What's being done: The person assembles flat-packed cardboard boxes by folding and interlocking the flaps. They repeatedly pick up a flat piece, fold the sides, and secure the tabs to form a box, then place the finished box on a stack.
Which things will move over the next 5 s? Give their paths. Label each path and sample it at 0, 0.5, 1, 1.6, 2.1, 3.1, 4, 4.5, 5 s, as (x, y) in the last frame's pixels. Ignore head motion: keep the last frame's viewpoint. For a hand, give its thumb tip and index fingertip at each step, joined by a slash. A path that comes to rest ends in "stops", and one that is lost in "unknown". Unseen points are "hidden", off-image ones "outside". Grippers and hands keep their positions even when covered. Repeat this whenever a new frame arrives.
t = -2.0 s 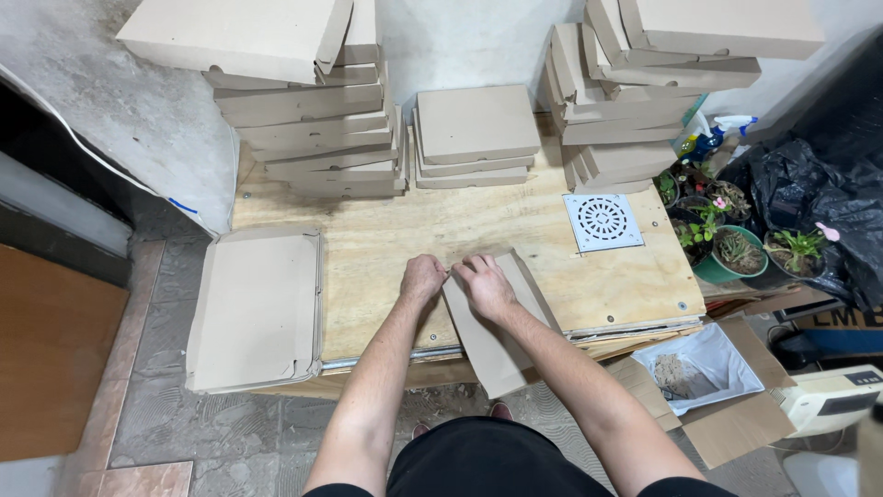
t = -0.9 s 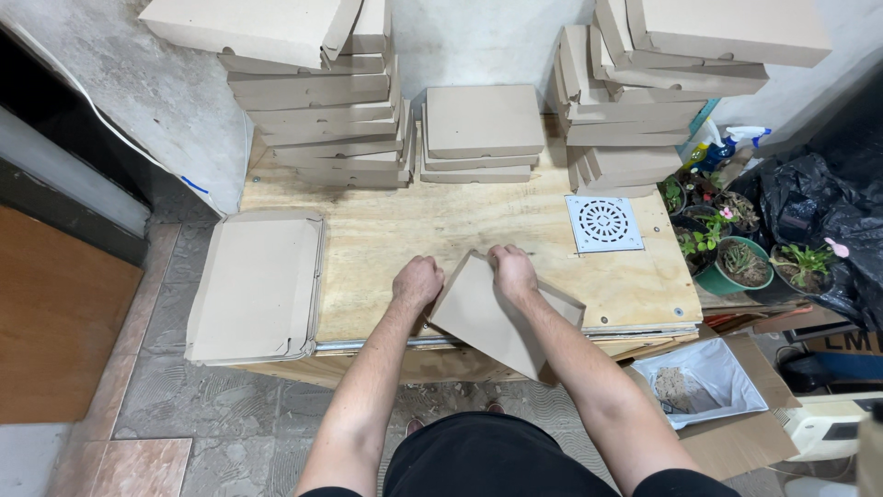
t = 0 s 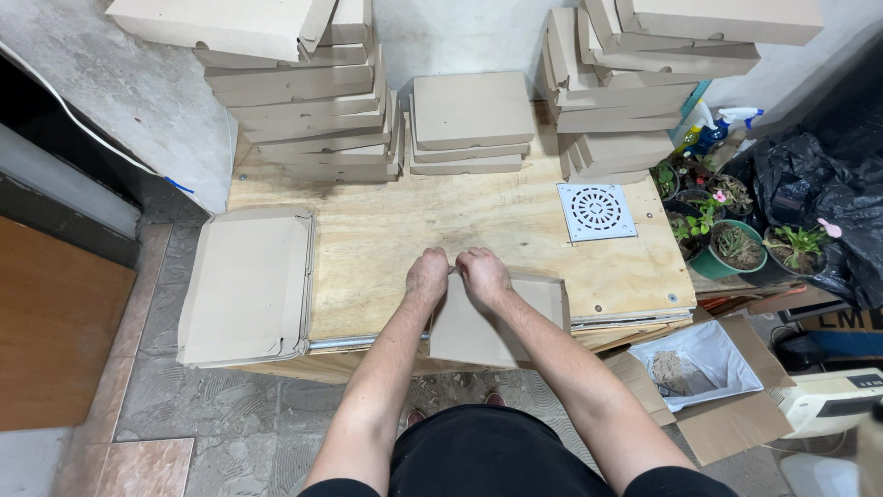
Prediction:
shallow brown cardboard box tray: (497, 319) (495, 320) (483, 306) (468, 333) (464, 344) (472, 327) (468, 336) (453, 259) (450, 274)
left hand: (445, 265)/(439, 263) (438, 265)/(437, 260) (424, 268)/(426, 269) (449, 268)/(447, 268) (444, 263)/(446, 261) (441, 268)/(440, 259) (431, 253)/(431, 253) (397, 197)/(398, 200) (393, 239)/(386, 248)
right hand: (463, 270)/(463, 271) (460, 268)/(460, 268) (490, 257)/(491, 254) (479, 259)/(477, 254) (456, 271)/(452, 269) (484, 259)/(479, 255) (483, 283)/(484, 270) (523, 238)/(523, 245) (513, 260)/(522, 271)

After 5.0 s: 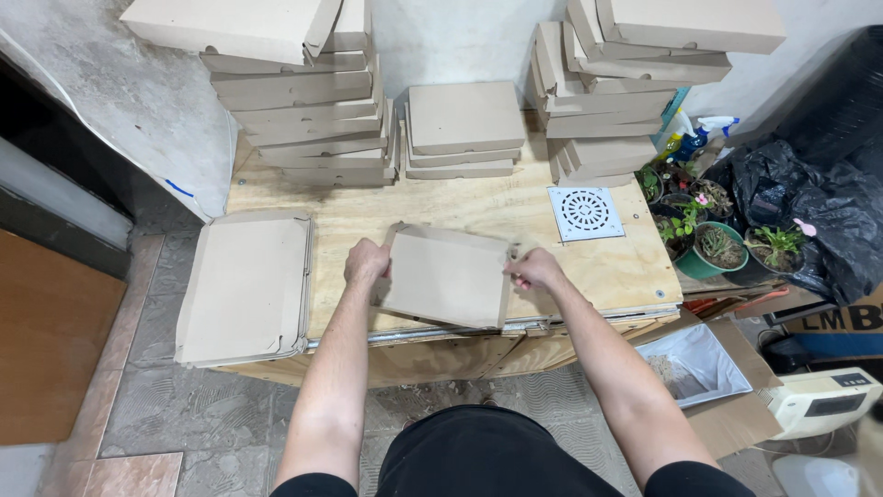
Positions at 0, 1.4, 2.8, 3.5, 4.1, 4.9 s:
shallow brown cardboard box tray: (444, 276) (456, 264) (453, 263) (451, 262) (453, 265) (344, 245)
left hand: (388, 242)/(382, 252) (418, 300)/(404, 257) (433, 295)/(423, 231) (468, 296)/(457, 246) (466, 266)/(454, 239) (289, 246)/(282, 237)
right hand: (505, 262)/(514, 274) (490, 289)/(508, 254) (484, 286)/(483, 223) (484, 298)/(487, 242) (506, 243)/(517, 231) (369, 252)/(405, 239)

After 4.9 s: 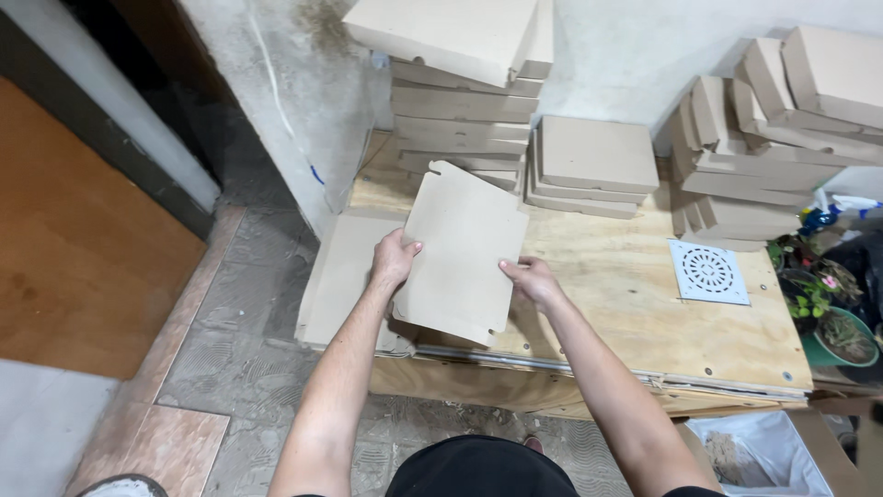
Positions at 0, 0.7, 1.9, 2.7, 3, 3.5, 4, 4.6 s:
shallow brown cardboard box tray: (461, 253) (373, 277) (354, 267) stops
brown cardboard box lid: (597, 155) (597, 155) (597, 155) (597, 155) (589, 141) (591, 167) (575, 227) (566, 247)
left hand: (422, 245)/(413, 234) (333, 268)/(309, 268) (445, 249)/(449, 244) (550, 179)/(522, 160) (549, 174)/(525, 163) (546, 190)/(537, 194) (526, 253)/(514, 244) (516, 280)/(497, 268)
right hand: (496, 266)/(524, 259) (401, 283)/(421, 285) (477, 274)/(473, 275) (624, 190)/(646, 186) (629, 177)/(646, 173) (652, 197)/(649, 206) (630, 253)/(630, 258) (616, 274)/(625, 281)

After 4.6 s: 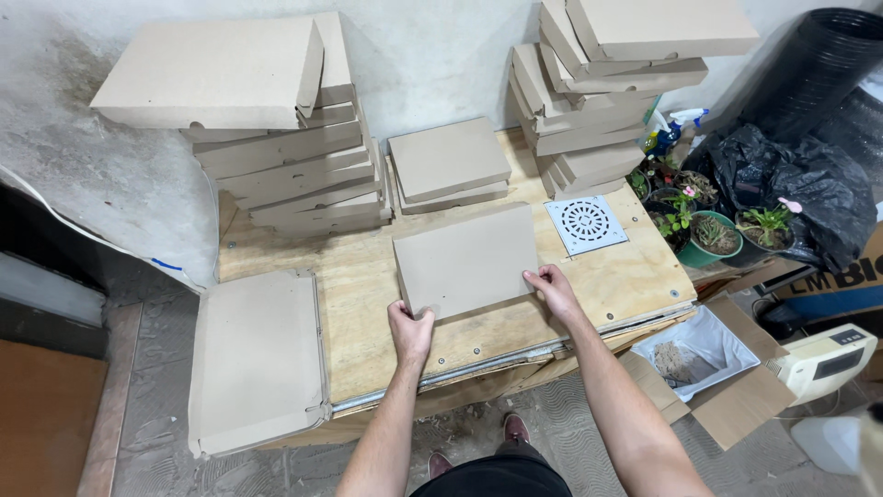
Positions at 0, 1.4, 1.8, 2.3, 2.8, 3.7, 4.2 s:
brown cardboard box lid: (466, 261) (493, 247) (477, 207) stops
shallow brown cardboard box tray: hidden (503, 293) (492, 283) (497, 309) (523, 365) (524, 370) (526, 358)
left hand: (430, 311)/(408, 305) (444, 256)/(434, 281) (438, 279)/(423, 278) (453, 291)/(442, 286) (465, 302)/(466, 300) (460, 308)/(457, 302) (472, 309)/(471, 305)
right hand: (519, 273)/(531, 275) (554, 224)/(554, 236) (543, 262)/(548, 254) (546, 277)/(537, 270) (504, 303)/(497, 300) (493, 309)/(486, 307) (510, 297)/(510, 297)

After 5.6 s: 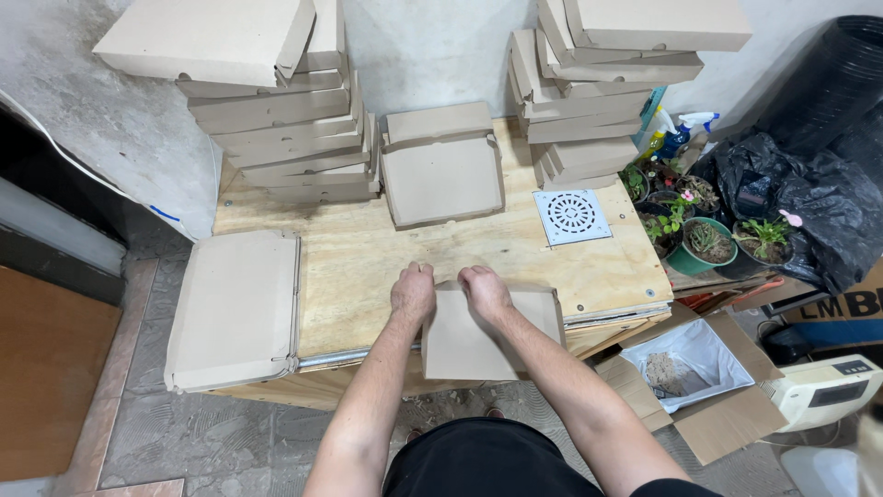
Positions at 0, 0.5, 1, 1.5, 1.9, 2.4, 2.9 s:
shallow brown cardboard box tray: (493, 330) (483, 307) (471, 340) (475, 352) (476, 353) (494, 304) (489, 326)
left hand: (430, 270)/(427, 276) (423, 288)/(422, 281) (445, 283)/(446, 274) (443, 275)/(440, 278) (431, 277)/(430, 275) (427, 288)/(425, 280) (430, 276)/(433, 276)
right hand: (463, 283)/(462, 282) (482, 273)/(482, 266) (484, 270)/(474, 266) (467, 281)/(458, 282) (469, 281)/(458, 279) (494, 269)/(494, 255) (477, 280)/(466, 277)

